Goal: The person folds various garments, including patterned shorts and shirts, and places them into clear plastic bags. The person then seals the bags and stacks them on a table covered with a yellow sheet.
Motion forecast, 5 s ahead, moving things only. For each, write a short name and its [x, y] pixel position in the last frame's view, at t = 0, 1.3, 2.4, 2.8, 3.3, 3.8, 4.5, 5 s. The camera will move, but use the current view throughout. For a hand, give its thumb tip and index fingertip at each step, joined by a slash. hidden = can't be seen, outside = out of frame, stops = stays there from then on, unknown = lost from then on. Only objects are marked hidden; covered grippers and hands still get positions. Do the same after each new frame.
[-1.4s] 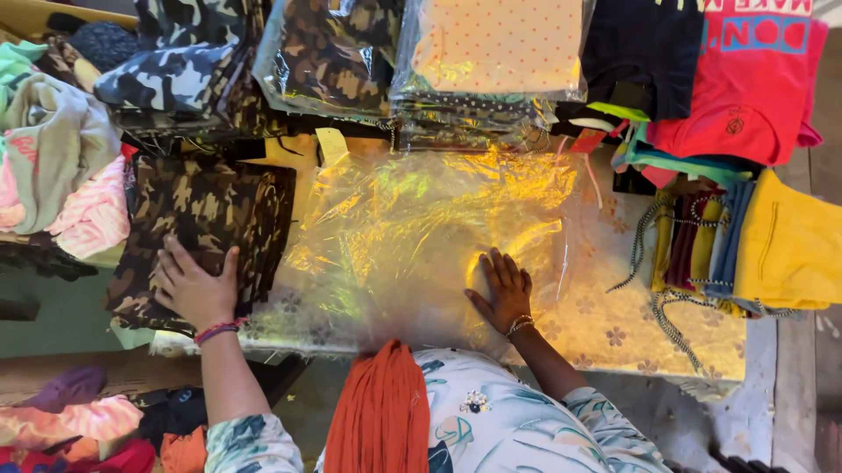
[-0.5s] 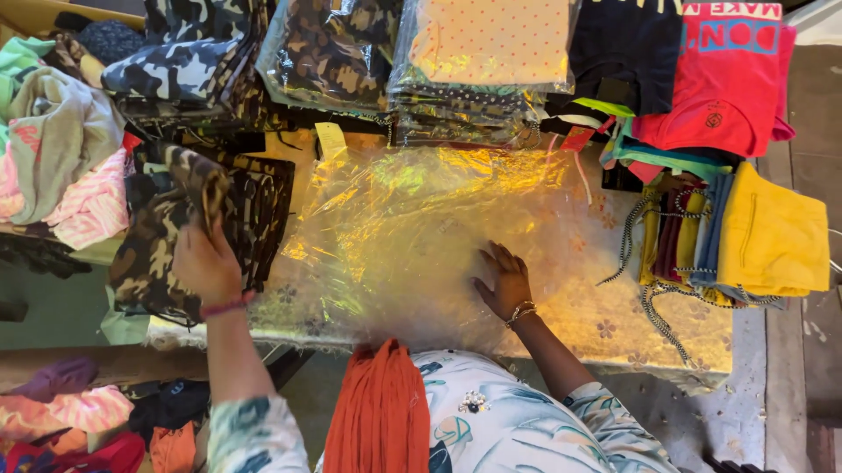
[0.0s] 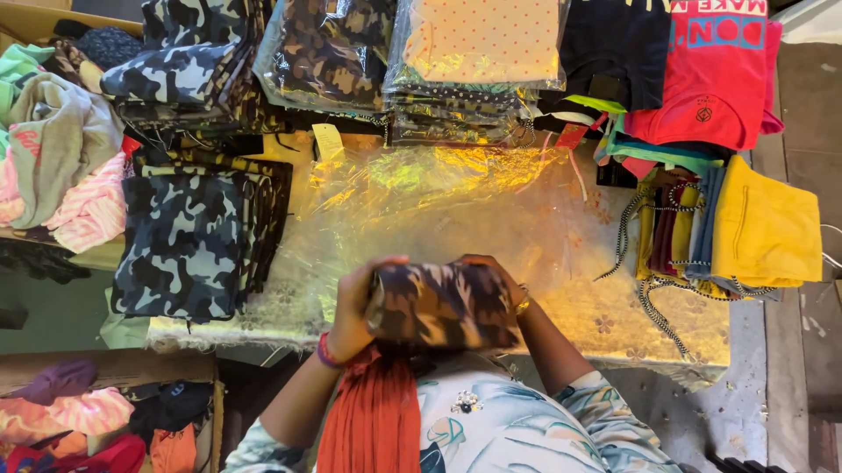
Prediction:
brown camouflage shorts: [441, 305] [435, 231] [432, 222] [435, 232] [436, 237] [427, 256] [443, 245] [487, 240]
left hand: [391, 290]/[399, 259] [412, 233]/[416, 222] [415, 254]/[440, 226] [417, 295]/[412, 258] [418, 260]/[409, 233] [410, 267]/[394, 240] [417, 274]/[396, 249] [431, 287]/[401, 250]
right hand: [470, 281]/[461, 252] [489, 244]/[474, 254] [484, 241]/[470, 236] [464, 249]/[492, 228] [472, 248]/[496, 201] [455, 261]/[473, 220] [465, 264]/[472, 225] [483, 239]/[485, 231]

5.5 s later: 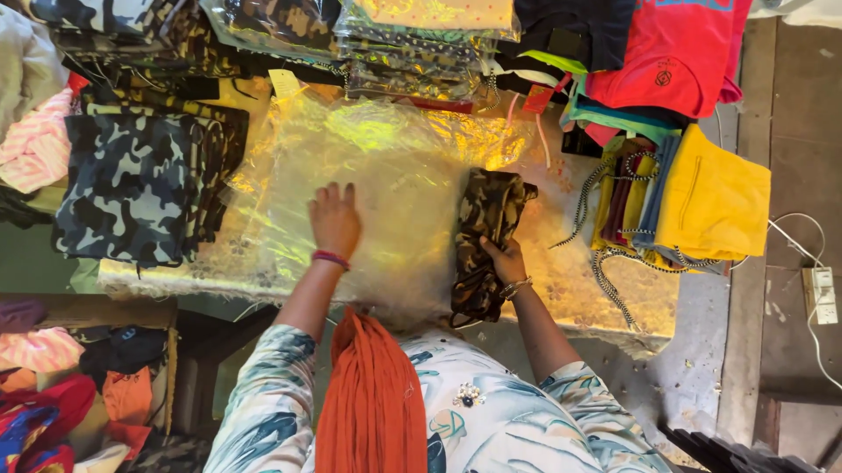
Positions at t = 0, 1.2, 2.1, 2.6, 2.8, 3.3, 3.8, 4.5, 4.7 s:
brown camouflage shorts: [487, 243] [487, 246] [501, 235] [474, 293] [467, 305] [473, 265] [442, 236] [407, 213] [405, 208]
clear plastic bag: [362, 204] [389, 211] [372, 211] [362, 202] [368, 201] [371, 211] [394, 214] [384, 212] [380, 203]
left hand: [349, 205]/[348, 185] [376, 215]/[360, 208] [349, 267]/[361, 233] [408, 227]/[413, 220] [408, 223]/[411, 215] [424, 244]/[435, 227] [475, 273]/[482, 253] [457, 276]/[460, 256] [457, 276]/[465, 254]
right hand: [482, 238]/[482, 233] [482, 244]/[480, 239] [492, 235]/[504, 219] [492, 312]/[466, 297] [493, 323]/[459, 316] [483, 283]/[473, 263] [459, 273]/[451, 253] [439, 244]/[433, 215] [421, 225]/[418, 189]

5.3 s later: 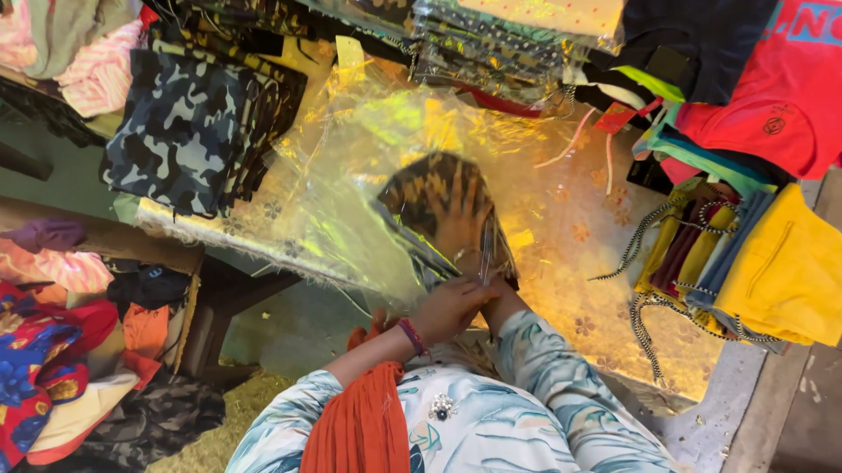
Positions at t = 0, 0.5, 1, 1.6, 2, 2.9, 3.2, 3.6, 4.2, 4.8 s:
brown camouflage shorts: [437, 210] [424, 205] [434, 209] [428, 189] [419, 186] [413, 182] [413, 182] [413, 182] [407, 189] [404, 190]
clear plastic bag: [424, 204] [415, 202] [430, 209] [431, 196] [427, 195] [423, 194] [419, 195] [421, 194] [410, 193] [404, 194]
left hand: [478, 308]/[496, 295] [454, 299]/[468, 272] [457, 321]/[443, 263] [420, 294]/[413, 258] [414, 299]/[402, 260] [407, 293]/[424, 277] [403, 296]/[411, 279] [397, 276]/[399, 274] [382, 251]/[387, 270] [417, 267]/[402, 231]
right hand: [427, 223]/[426, 183] [408, 215]/[400, 190] [437, 279]/[431, 244] [452, 274]/[444, 244] [463, 278]/[454, 252] [516, 235]/[509, 231] [518, 236]/[507, 227] [507, 235]/[506, 231] [491, 224]/[499, 208] [463, 236]/[454, 218]

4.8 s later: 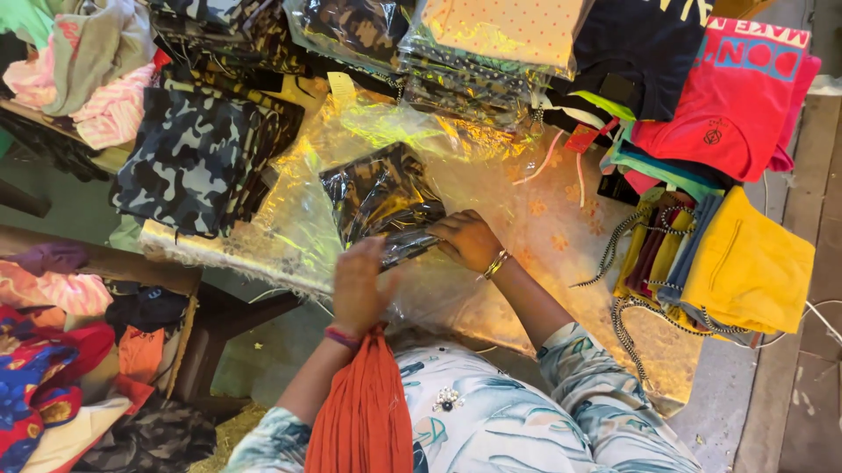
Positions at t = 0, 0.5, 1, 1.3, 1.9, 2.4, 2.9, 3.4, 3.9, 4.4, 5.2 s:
brown camouflage shorts: [382, 200] [344, 154] outside outside outside [354, 19] stops
blue-grey camouflage shorts: [182, 160] [182, 160] [182, 160] [182, 160] [182, 160] [182, 160] [182, 160] [182, 159] [164, 157] [421, 206] [417, 205]
clear plastic bag: [382, 204] [346, 154] outside outside outside [353, 22] stops
left hand: [396, 271]/[381, 237] [315, 163]/[317, 150] outside outside [341, 34]/[356, 45] [363, 98]/[353, 73] [240, 149]/[227, 139] [232, 147]/[226, 140] [138, 158]/[158, 144] [418, 234]/[433, 212] [363, 199]/[362, 196]
right hand: [440, 245]/[430, 229] [466, 213]/[480, 185] [430, 267]/[443, 232] [427, 270]/[440, 235] [430, 265]/[445, 229] [429, 264]/[443, 229] [432, 264]/[446, 231] [433, 264]/[446, 232] [441, 262]/[455, 235] [409, 222]/[408, 204] [485, 202]/[451, 200]

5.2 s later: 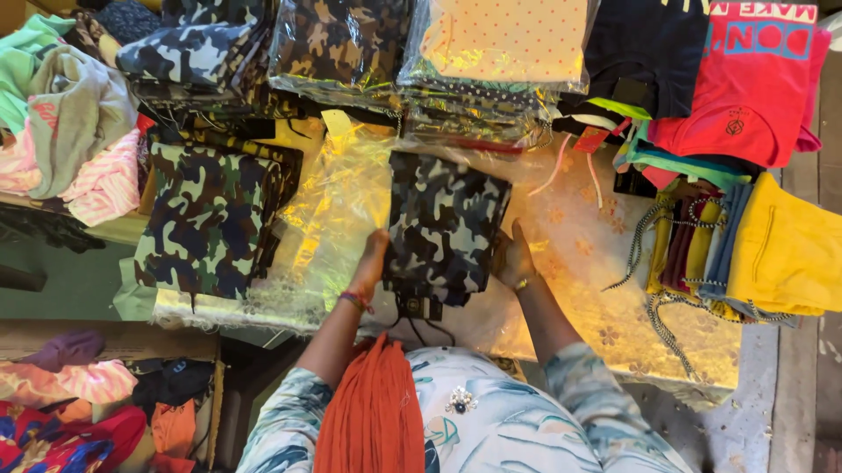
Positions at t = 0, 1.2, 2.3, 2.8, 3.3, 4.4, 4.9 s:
blue-grey camouflage shorts: [445, 230] [519, 254] [509, 272] [511, 268] [515, 273] [504, 343] [500, 306]
clear plastic bag: [368, 217] [399, 225] [371, 236] [351, 261] [345, 270] [412, 232] [415, 255]
left hand: [389, 233]/[384, 227] [400, 261]/[405, 247] [320, 255]/[381, 231] [248, 275]/[242, 269] [310, 308]/[288, 313] [431, 270]/[444, 262] [461, 276]/[464, 262]
right hand: [515, 217]/[478, 219] [514, 241]/[503, 240] [509, 265]/[505, 273] [511, 261]/[505, 263] [512, 262]/[507, 262] [519, 349]/[495, 334] [509, 308]/[498, 289]

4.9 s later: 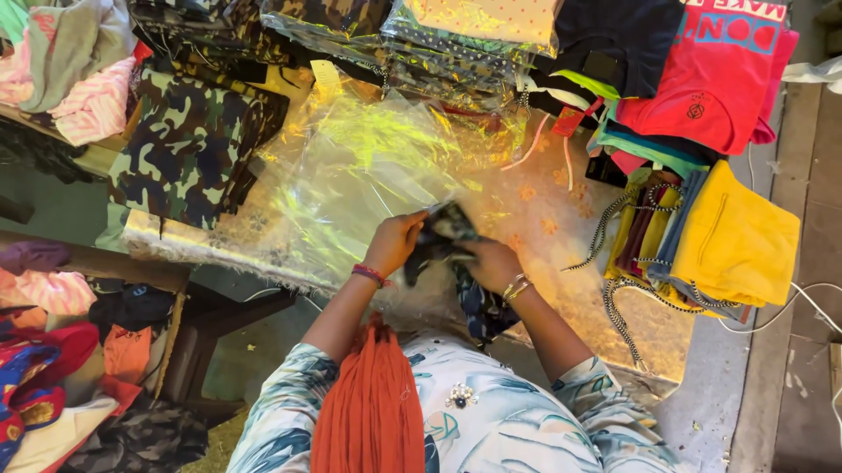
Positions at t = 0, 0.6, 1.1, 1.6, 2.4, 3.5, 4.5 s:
blue-grey camouflage shorts: [454, 256] [439, 224] [436, 195] [446, 194] [455, 210] [437, 180] [435, 190]
clear plastic bag: [375, 191] [397, 182] [411, 179] [434, 180] [439, 197] [432, 181] [436, 189]
left hand: [420, 222]/[426, 211] [480, 239]/[486, 224] [463, 259]/[479, 231] [471, 262]/[489, 239] [413, 257]/[413, 248] [410, 271]/[391, 230] [404, 274]/[427, 256]
right hand: [464, 262]/[456, 242] [453, 257]/[454, 242] [445, 219]/[454, 194] [443, 215]/[461, 175] [410, 215]/[403, 192] [440, 254]/[433, 218] [522, 251]/[510, 234]

